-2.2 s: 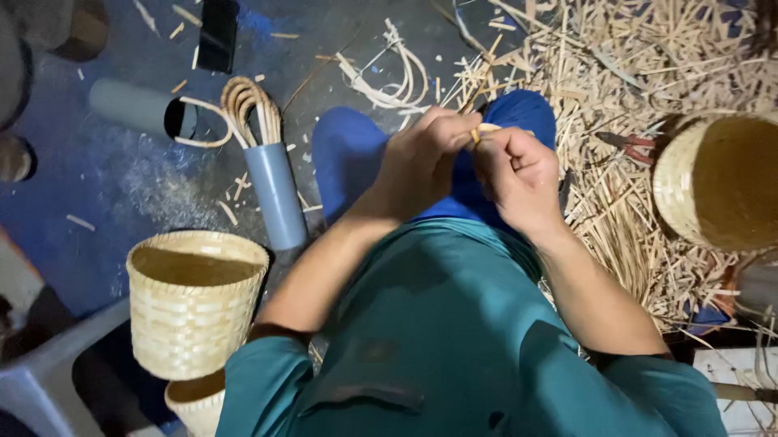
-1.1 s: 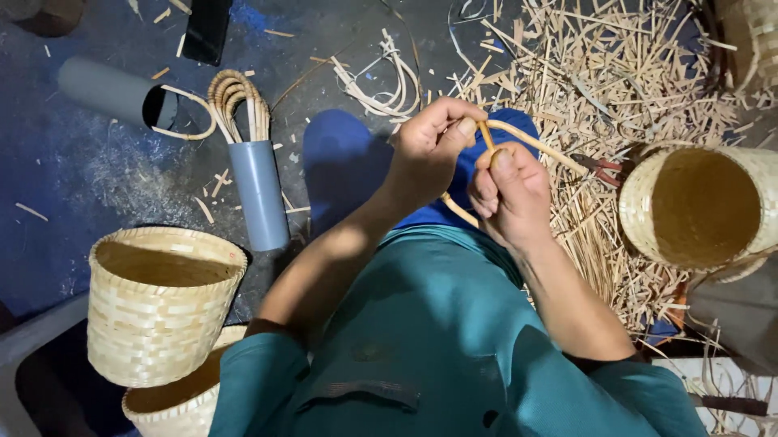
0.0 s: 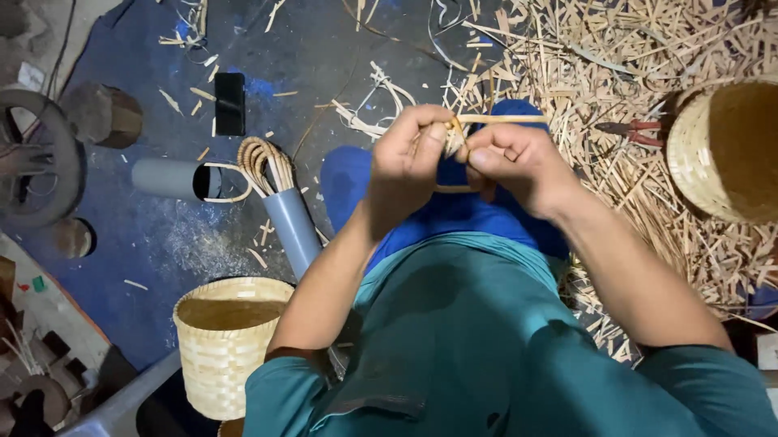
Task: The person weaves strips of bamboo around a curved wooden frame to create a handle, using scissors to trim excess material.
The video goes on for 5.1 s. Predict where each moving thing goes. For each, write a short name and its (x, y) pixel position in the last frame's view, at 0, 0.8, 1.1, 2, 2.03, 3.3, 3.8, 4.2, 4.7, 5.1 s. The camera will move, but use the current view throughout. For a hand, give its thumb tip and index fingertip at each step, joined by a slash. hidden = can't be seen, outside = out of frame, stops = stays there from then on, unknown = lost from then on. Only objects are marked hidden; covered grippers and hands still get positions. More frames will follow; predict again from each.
U-shaped wooden handle frame: (438, 134) (426, 140) (426, 143) (440, 151) (437, 149) (432, 158) (434, 169) (430, 153) (406, 137) (425, 165)
thin bamboo wrapping strip: (459, 134) (453, 130) (464, 135) (464, 153) (462, 151) (454, 151) (461, 141) (450, 151) (428, 141) (445, 148)
left hand: (440, 128)/(451, 118) (426, 123)/(439, 112) (430, 122)/(445, 112) (440, 134)/(452, 127) (439, 132)/(451, 125) (434, 137)/(448, 129) (448, 157)/(456, 151) (431, 146)/(441, 135) (401, 125)/(412, 112) (426, 150)/(438, 146)
right hand: (474, 155)/(467, 161) (467, 164)/(454, 160) (488, 159)/(479, 167) (477, 176)/(478, 167) (476, 174)/(478, 167) (468, 167)/(460, 155) (492, 130)/(478, 116) (455, 166)/(450, 183) (444, 171)/(434, 177) (460, 146)/(456, 152)

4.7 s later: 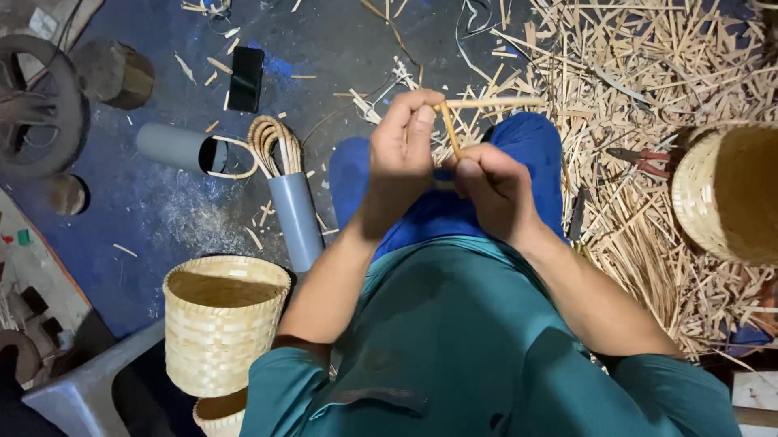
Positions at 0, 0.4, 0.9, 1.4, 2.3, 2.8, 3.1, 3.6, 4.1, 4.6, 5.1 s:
U-shaped wooden handle frame: (430, 124) (444, 155) (474, 150) (463, 139) (476, 149) (501, 166) (513, 178) (528, 159) (501, 147) (451, 134) (455, 146)
thin bamboo wrapping strip: (451, 131) (465, 141) (492, 147) (491, 135) (509, 145) (524, 140) (547, 145) (568, 171) (555, 178) (541, 149) (520, 192)
left hand: (426, 111)/(439, 98) (448, 140)/(460, 138) (480, 145)/(485, 134) (464, 125)/(479, 119) (499, 155)/(494, 145) (500, 180)/(503, 170) (523, 184)/(523, 175) (539, 184)/(546, 177) (522, 172)/(542, 151) (484, 146)/(499, 127) (489, 160)/(516, 155)
right hand: (463, 165)/(451, 169) (479, 141)/(474, 147) (500, 182)/(494, 163) (497, 150)/(490, 132) (532, 141)/(530, 126) (550, 192)/(534, 165) (561, 196)/(554, 176) (625, 180)/(598, 152) (590, 214)/(581, 202) (672, 160)/(693, 143) (527, 169)/(512, 155)

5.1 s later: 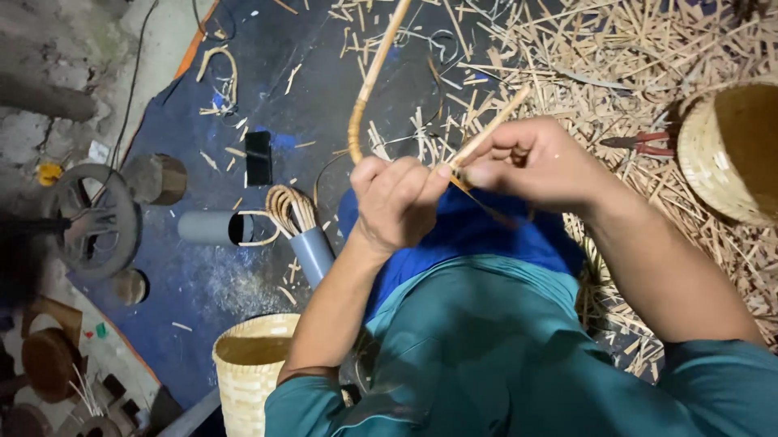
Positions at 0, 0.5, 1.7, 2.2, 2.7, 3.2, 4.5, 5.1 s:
U-shaped wooden handle frame: (399, 170) (386, 169) (397, 169) (400, 164) (410, 162) (418, 180) (410, 215) (413, 213)
thin bamboo wrapping strip: (472, 194) (467, 204) (488, 223) (480, 205) (460, 173) (443, 156) (430, 196) (435, 181)
left hand: (434, 174)/(448, 164) (415, 168)/(423, 157) (436, 183)/(442, 171) (438, 175)/(439, 164) (423, 167)/(420, 153) (436, 186)/(434, 181) (419, 205)/(422, 198) (410, 182)/(414, 179)
right hand: (474, 174)/(462, 165) (482, 134)/(497, 124) (466, 165)/(477, 160) (468, 151)/(473, 149) (466, 196)/(471, 166) (461, 127)/(462, 124) (461, 193)/(433, 173) (453, 180)/(449, 178)

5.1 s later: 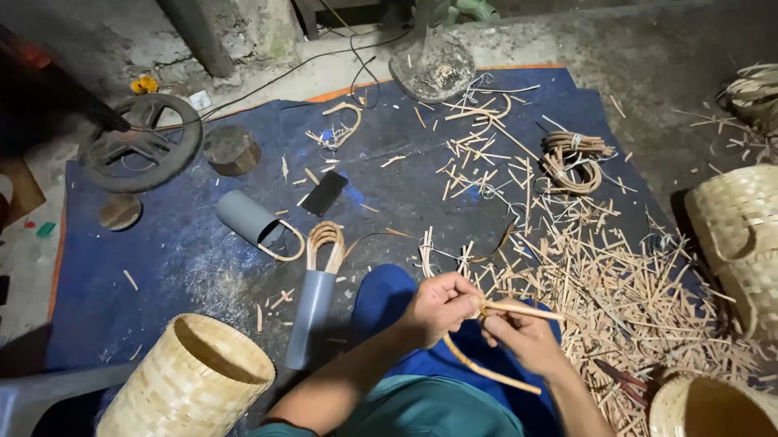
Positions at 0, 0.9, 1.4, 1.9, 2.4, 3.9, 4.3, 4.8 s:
U-shaped wooden handle frame: (459, 325) (454, 339) (451, 343) (465, 283) (479, 255) (465, 263) (458, 271) (452, 270)
thin bamboo wrapping strip: (483, 313) (482, 322) (485, 324) (501, 284) (508, 278) (492, 271) (487, 274) (480, 277)
left hand: (475, 301)/(477, 301) (479, 315)/(479, 312) (481, 326)/(479, 324) (487, 294)/(492, 287) (501, 271)/(510, 267) (474, 258)/(481, 248) (467, 258)/(473, 250) (464, 259)/(468, 249)
right hand: (489, 322)/(484, 319) (488, 327)/(485, 324) (489, 321)/(489, 317) (512, 306)/(515, 296) (510, 289)/(505, 278) (500, 288)/(495, 289) (499, 297)/(495, 298) (493, 307)/(486, 303)

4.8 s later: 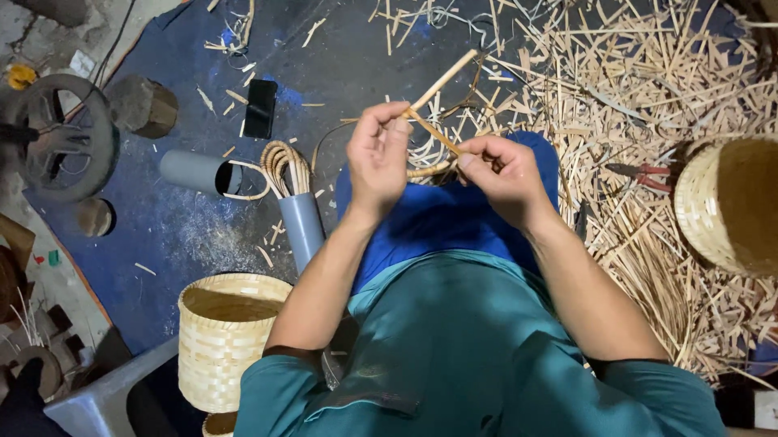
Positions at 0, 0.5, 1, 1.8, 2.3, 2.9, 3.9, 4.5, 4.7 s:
U-shaped wooden handle frame: (396, 143) (423, 154) (410, 170) (407, 125) (418, 123) (406, 135) (439, 209) stops
thin bamboo wrapping strip: (435, 134) (457, 154) (460, 167) (451, 126) (454, 120) (420, 125) (472, 186) (476, 192) (464, 201)
large brass-handled scissors: (580, 231) (580, 231) (580, 231) (615, 273) (563, 217) (551, 200) (664, 233) stops
left hand: (404, 123)/(406, 106) (423, 138)/(428, 129) (416, 145)/(422, 143) (412, 103)/(415, 96) (422, 104)/(424, 96) (408, 118)/(410, 112) (452, 199)/(456, 196) stops
right hand: (464, 161)/(456, 157) (484, 175)/(484, 159) (552, 287)/(565, 284) (578, 292)/(574, 293) (518, 226)/(503, 259) (507, 232)/(503, 239) (478, 183)/(481, 187) (489, 182)/(488, 175) (477, 212)/(480, 193)

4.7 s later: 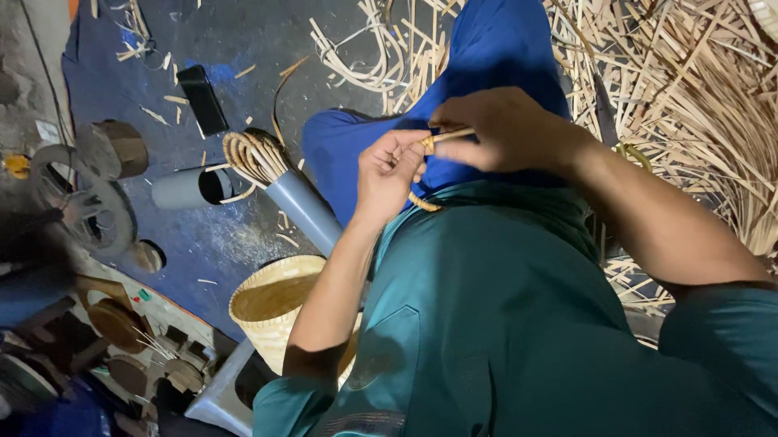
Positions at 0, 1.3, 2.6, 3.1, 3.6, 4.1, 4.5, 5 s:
thin bamboo wrapping strip: (432, 141) (441, 148) (433, 156) (434, 161) (433, 157) (428, 156) (433, 160) (422, 147)
left hand: (421, 144)/(428, 137) (417, 154)/(422, 145) (418, 157)/(426, 148) (418, 161)/(428, 152) (434, 164)/(428, 156) (426, 162)/(422, 151) (428, 166)/(427, 155) (413, 153)/(416, 142)
right hand: (442, 152)/(439, 126) (446, 134)/(445, 140) (449, 169)/(427, 151) (448, 167)/(441, 159) (447, 167)/(437, 154) (439, 161)/(442, 154) (444, 175)/(437, 165) (438, 168)/(434, 156)

